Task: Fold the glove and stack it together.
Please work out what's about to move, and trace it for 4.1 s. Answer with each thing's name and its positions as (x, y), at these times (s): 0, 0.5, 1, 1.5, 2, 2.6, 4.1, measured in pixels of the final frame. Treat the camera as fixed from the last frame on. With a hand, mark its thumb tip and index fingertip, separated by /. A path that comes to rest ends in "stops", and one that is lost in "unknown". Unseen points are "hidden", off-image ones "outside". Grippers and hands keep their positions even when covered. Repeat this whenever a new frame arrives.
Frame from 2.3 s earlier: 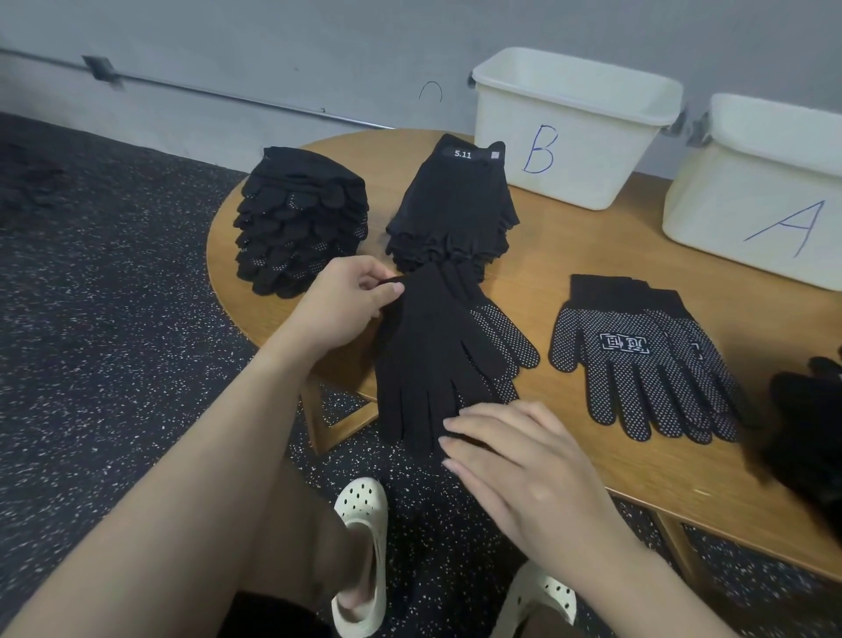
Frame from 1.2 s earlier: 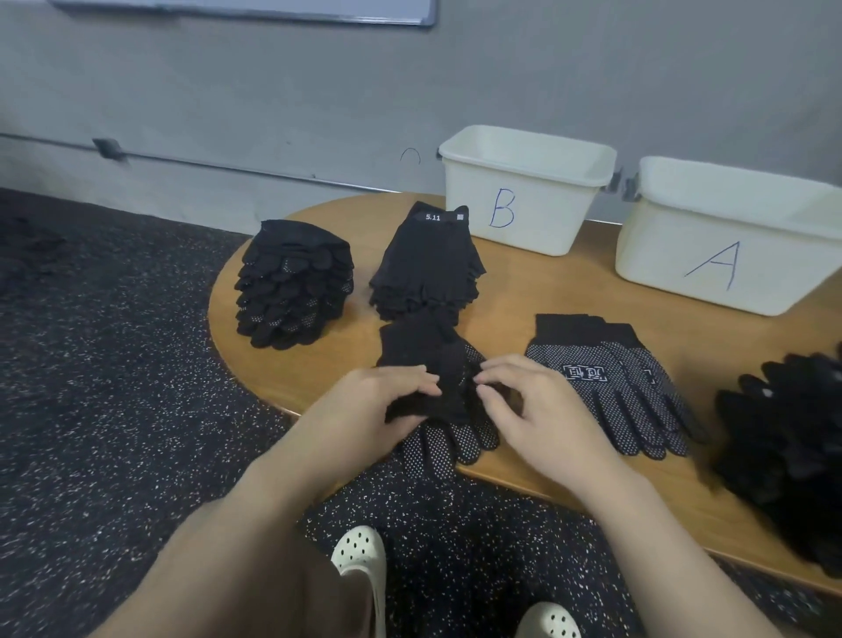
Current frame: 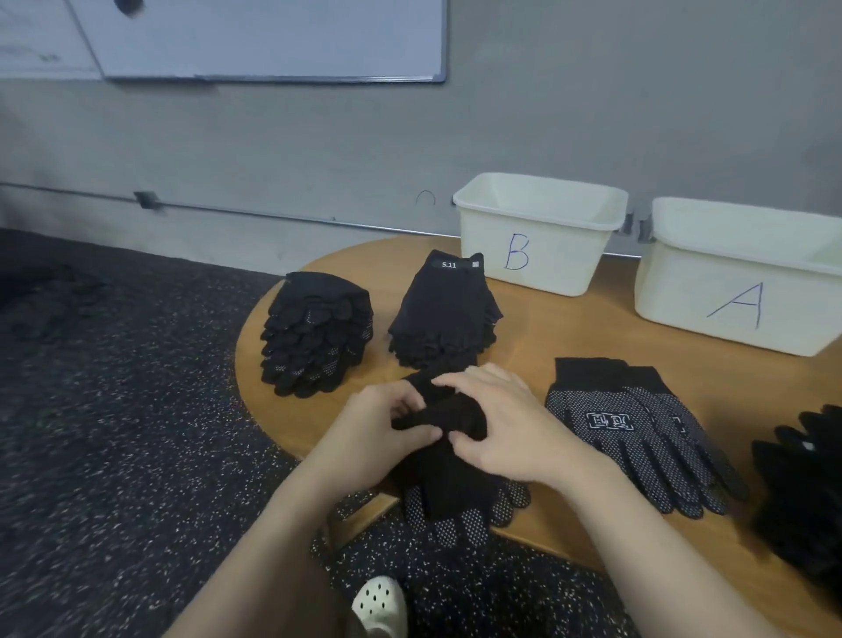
pair of black dotted gloves: (447, 441) (329, 292) (315, 293) stops
black dotted glove: (612, 431) (612, 431) (612, 431) (612, 431) (604, 432) (614, 432) (513, 427)
left hand: (436, 429)/(424, 425) (304, 287)/(312, 285) (289, 287)/(279, 295) (400, 355)/(396, 340) (534, 478)/(525, 408) (570, 380)/(574, 349) (487, 353)/(503, 366)
right hand: (445, 428)/(430, 382) (346, 272)/(344, 269) (329, 270)/(342, 271) (478, 304)/(484, 329) (584, 404)/(593, 388) (613, 375)/(632, 369) (540, 410)/(524, 419)

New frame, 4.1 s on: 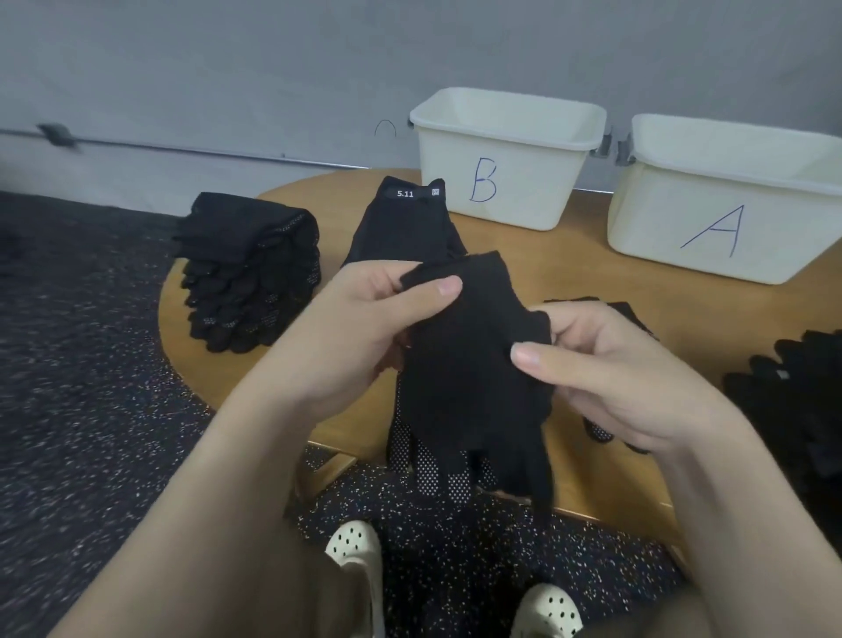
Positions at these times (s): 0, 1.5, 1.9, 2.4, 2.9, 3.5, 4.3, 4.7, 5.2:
black dotted glove: (474, 375) (448, 395) (432, 396) (444, 384) (450, 385) (448, 402) (451, 440) (452, 416) (450, 424)
left hand: (446, 289)/(465, 305) (423, 319)/(417, 305) (428, 325)/(425, 309) (434, 332)/(425, 321) (429, 328)/(431, 299) (419, 391)/(429, 362) (436, 406)/(442, 350) (431, 392)/(410, 345) (447, 406)/(426, 385)
right hand: (507, 352)/(489, 364) (483, 345)/(493, 361) (417, 383)/(435, 341) (414, 483)/(386, 435) (436, 464)/(426, 425) (477, 396)/(458, 391) (449, 419)/(438, 366) (460, 412)/(483, 340) (450, 389)/(434, 333)

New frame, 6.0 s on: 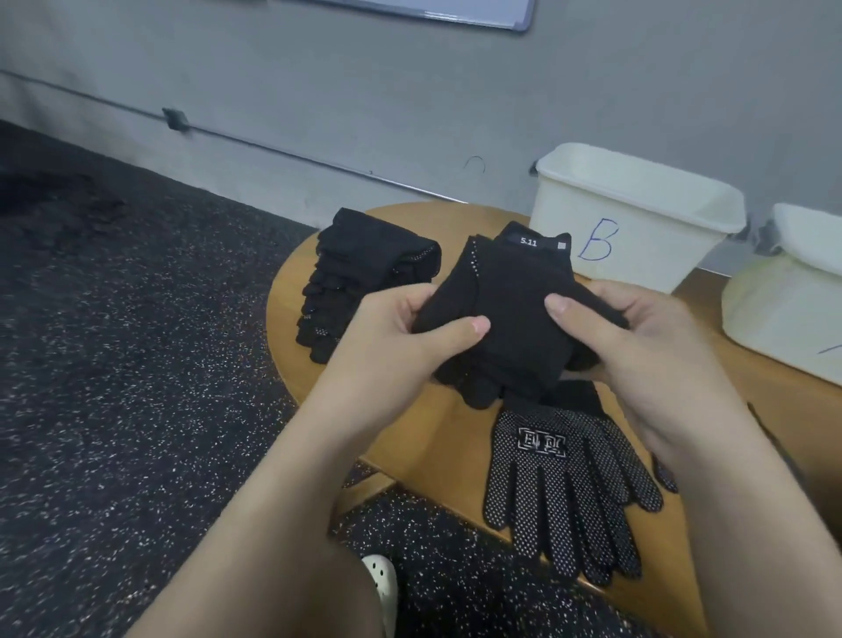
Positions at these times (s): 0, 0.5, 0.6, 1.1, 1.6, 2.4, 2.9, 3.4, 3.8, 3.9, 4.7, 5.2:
black dotted glove: (513, 316) (383, 212) (382, 213) (373, 232) stops
black dotted glove: (741, 479) (741, 479) (741, 479) (741, 479) (741, 479) (707, 472) (707, 449) (660, 490) (605, 497) (597, 496) (565, 462) (568, 463)
left hand: (473, 322)/(485, 314) (355, 200)/(352, 205) (356, 200)/(350, 206) (330, 221)/(310, 232) (585, 447)/(572, 408) (634, 469)/(634, 423) (693, 415)/(701, 432) (638, 411)/(657, 429) (585, 417)/(576, 439) (562, 422)/(565, 434) (540, 387)/(534, 383) (540, 390)/(537, 393)
right hand: (550, 300)/(538, 303) (408, 185)/(403, 200) (402, 186)/(402, 199) (439, 213)/(445, 225) (703, 430)/(695, 446) (697, 413)/(735, 423) (688, 421)/(711, 434) (677, 446)/(673, 412) (631, 456)/(674, 475) (623, 448)/(658, 466) (608, 419)/(620, 430) (612, 427)/(620, 430)

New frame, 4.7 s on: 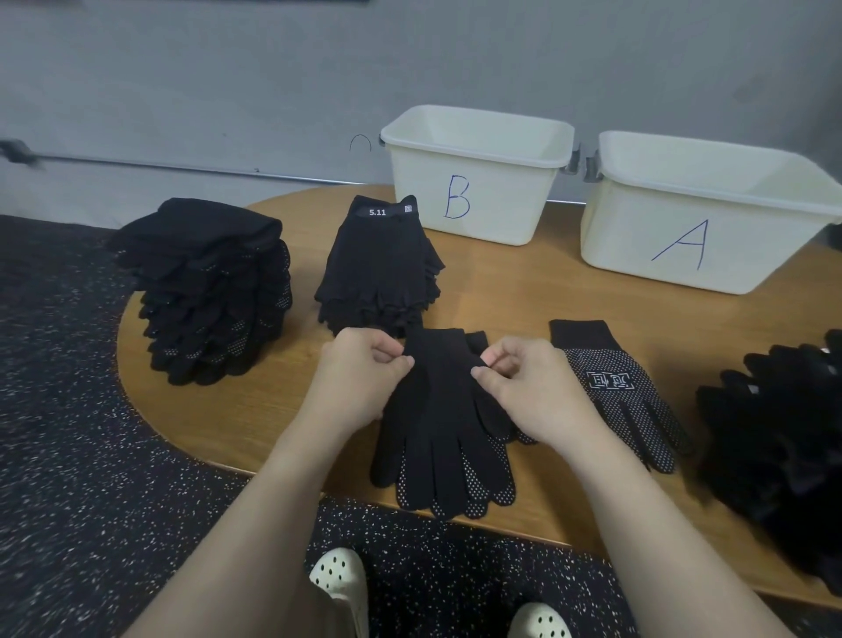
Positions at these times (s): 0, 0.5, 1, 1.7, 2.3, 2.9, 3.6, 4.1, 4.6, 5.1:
black dotted glove: (441, 414) (444, 414) (452, 423) (446, 425) (408, 388) (434, 415) (507, 439) (515, 456) (475, 447) (468, 454)
left hand: (409, 351)/(402, 348) (409, 353)/(408, 357) (445, 383)/(450, 343) (424, 356)/(423, 337) (388, 370)/(377, 368) (396, 358)/(383, 365) (494, 460)/(495, 440) (509, 457)/(508, 395) (468, 429)/(433, 375) (455, 429)/(431, 427)
right hand: (474, 364)/(482, 371) (478, 370)/(483, 371) (475, 451)/(495, 473) (492, 458)/(518, 480) (389, 407)/(401, 351) (452, 454)/(477, 380) (560, 414)/(533, 371) (544, 429)/(514, 390) (514, 392)/(486, 372) (464, 409)/(425, 393)

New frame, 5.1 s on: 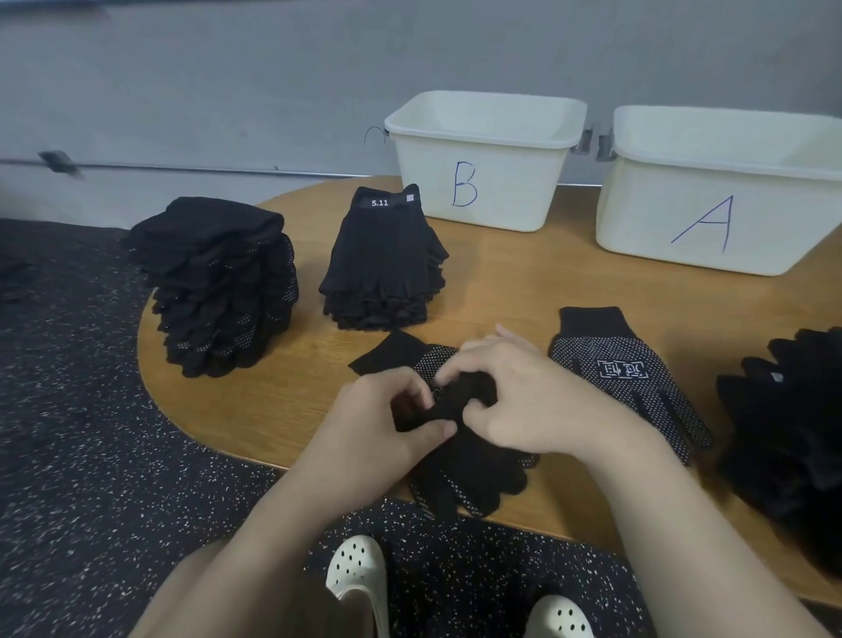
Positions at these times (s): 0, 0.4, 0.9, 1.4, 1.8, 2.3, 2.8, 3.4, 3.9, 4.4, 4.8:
black dotted glove: (467, 445) (448, 359) (277, 303) (204, 203) (203, 218) (196, 217) stops
black dotted glove: (624, 376) (624, 376) (624, 376) (624, 376) (624, 376) (624, 376) (604, 373) (595, 393) (488, 416) (459, 427) (458, 408)
black dotted glove: (424, 366) (424, 366) (424, 366) (424, 366) (424, 366) (424, 366) (466, 402) (477, 423) (436, 473) hidden hidden
left hand: (453, 420)/(428, 418) (415, 355)/(426, 335) (229, 286)/(238, 276) (153, 199)/(148, 207) (138, 197)/(133, 200) (267, 333)/(269, 344) (508, 421)/(496, 368) (498, 413)/(507, 385) (446, 356)/(461, 371) (425, 354)/(441, 373) (416, 337)/(416, 348)
right hand: (464, 399)/(424, 384) (462, 315)/(454, 324) (308, 272)/(290, 260) (223, 183)/(227, 184) (217, 185)/(233, 198) (416, 267)/(414, 293) (607, 351)/(635, 338) (575, 340)/(607, 356) (527, 338)/(518, 331) (476, 373)/(470, 382) (483, 353)/(488, 365)

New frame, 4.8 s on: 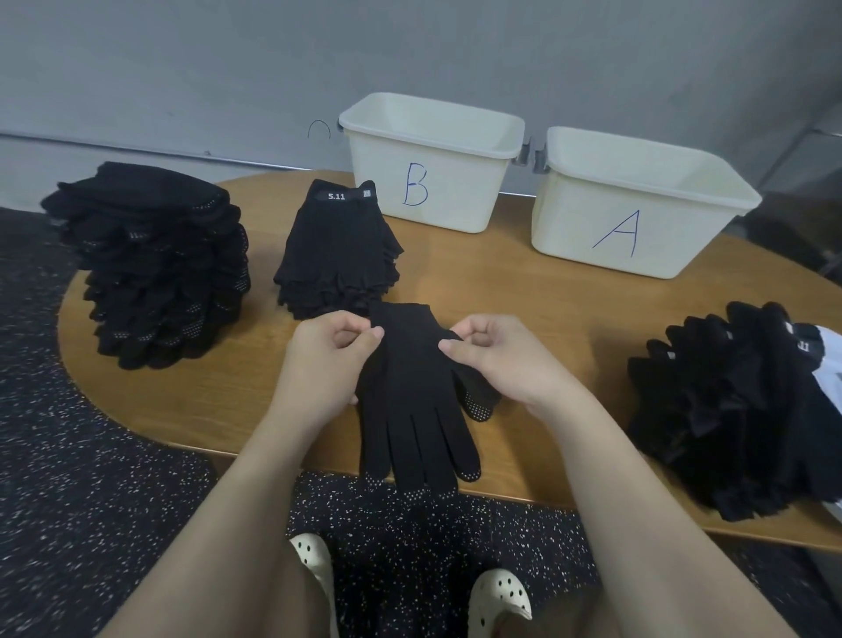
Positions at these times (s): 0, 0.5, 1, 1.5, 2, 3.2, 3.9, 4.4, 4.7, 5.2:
black dotted glove: (414, 392) (416, 400) (415, 404) (422, 416) (416, 396) (391, 384) (408, 400) (442, 396) stops
left hand: (375, 326)/(376, 336) (369, 338)/(371, 353) (381, 341)/(374, 360) (420, 356)/(438, 328) (388, 343)/(385, 321) (327, 362)/(313, 345) (356, 379)/(324, 333) (449, 380)/(442, 317) (478, 404)/(464, 351) (458, 403)/(447, 341)
right hand: (439, 340)/(442, 351) (446, 353)/(453, 362) (441, 357)/(451, 363) (449, 374)/(459, 369) (475, 363)/(477, 358) (431, 375)/(438, 331) (461, 393)/(459, 343) (462, 405)/(466, 375) (473, 405)/(468, 370) (482, 399)/(477, 367)

